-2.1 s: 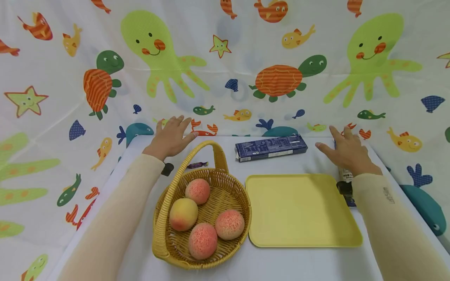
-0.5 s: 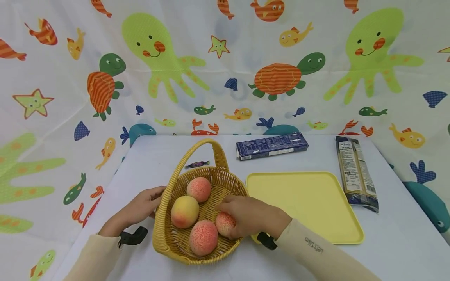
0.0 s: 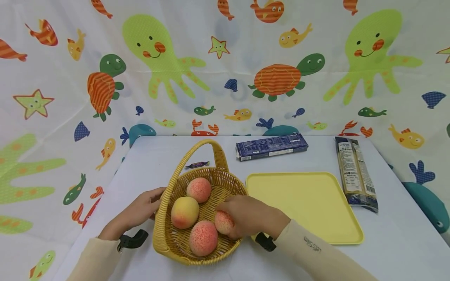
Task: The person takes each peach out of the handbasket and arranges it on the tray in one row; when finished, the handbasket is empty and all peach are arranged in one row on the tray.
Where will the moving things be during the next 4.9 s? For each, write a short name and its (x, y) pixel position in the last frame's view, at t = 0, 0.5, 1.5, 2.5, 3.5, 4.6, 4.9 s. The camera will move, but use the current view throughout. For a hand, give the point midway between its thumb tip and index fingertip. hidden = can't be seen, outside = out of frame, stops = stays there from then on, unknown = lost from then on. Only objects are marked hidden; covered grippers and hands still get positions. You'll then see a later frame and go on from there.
pink speckled peach: (226, 221) (245, 186) (259, 187) (258, 189) stops
right hand: (220, 224) (237, 186) (251, 187) (249, 186) (251, 189) stops

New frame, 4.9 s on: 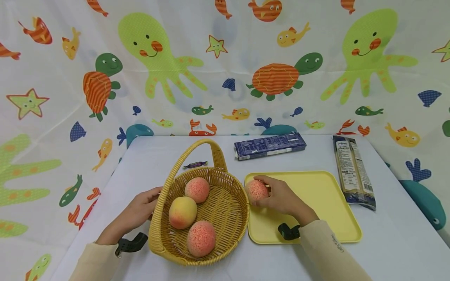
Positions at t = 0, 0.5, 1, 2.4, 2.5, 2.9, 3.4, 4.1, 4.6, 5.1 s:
pink speckled peach: (201, 239) (201, 239) (201, 239) (201, 239) (201, 239) (201, 240) (202, 239) (233, 208) (267, 189) (282, 186)
right hand: (250, 191) (250, 192) (250, 192) (194, 226) (191, 230) (185, 241) (186, 241) (221, 206) (259, 186) (275, 182)

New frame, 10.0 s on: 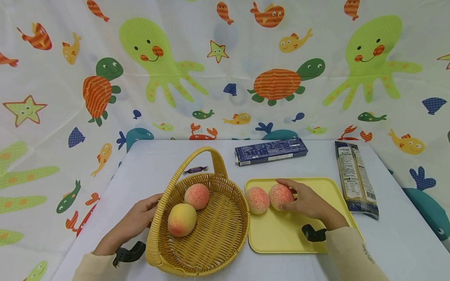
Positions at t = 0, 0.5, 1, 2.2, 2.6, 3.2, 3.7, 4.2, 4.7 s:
pink speckled peach: (197, 197) (197, 197) (197, 197) (197, 196) (196, 200) (198, 199) (211, 197) (233, 193) (267, 188)
right hand: (274, 193) (272, 189) (240, 188) (187, 192) (187, 200) (188, 200) (201, 195) (226, 192) (263, 187)

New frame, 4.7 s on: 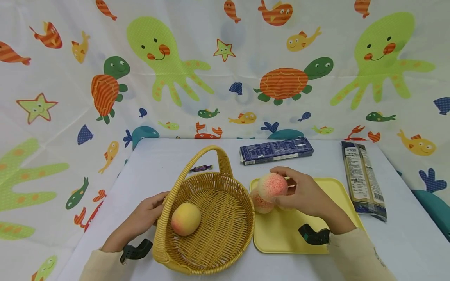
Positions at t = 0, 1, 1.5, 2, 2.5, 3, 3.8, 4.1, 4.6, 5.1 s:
pink speckled peach: (273, 188) (312, 190) (314, 193) stops
right hand: (269, 186) (308, 185) (308, 190) stops

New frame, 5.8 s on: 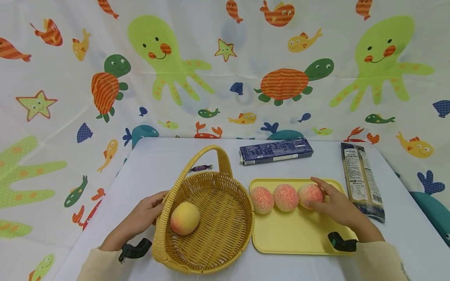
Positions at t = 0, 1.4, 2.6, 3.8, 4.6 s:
yellow peach with red blush: (185, 218) (184, 220) (198, 210) (257, 196) (315, 192)
right hand: (304, 190) (172, 220) (189, 213) (252, 195) (311, 186)

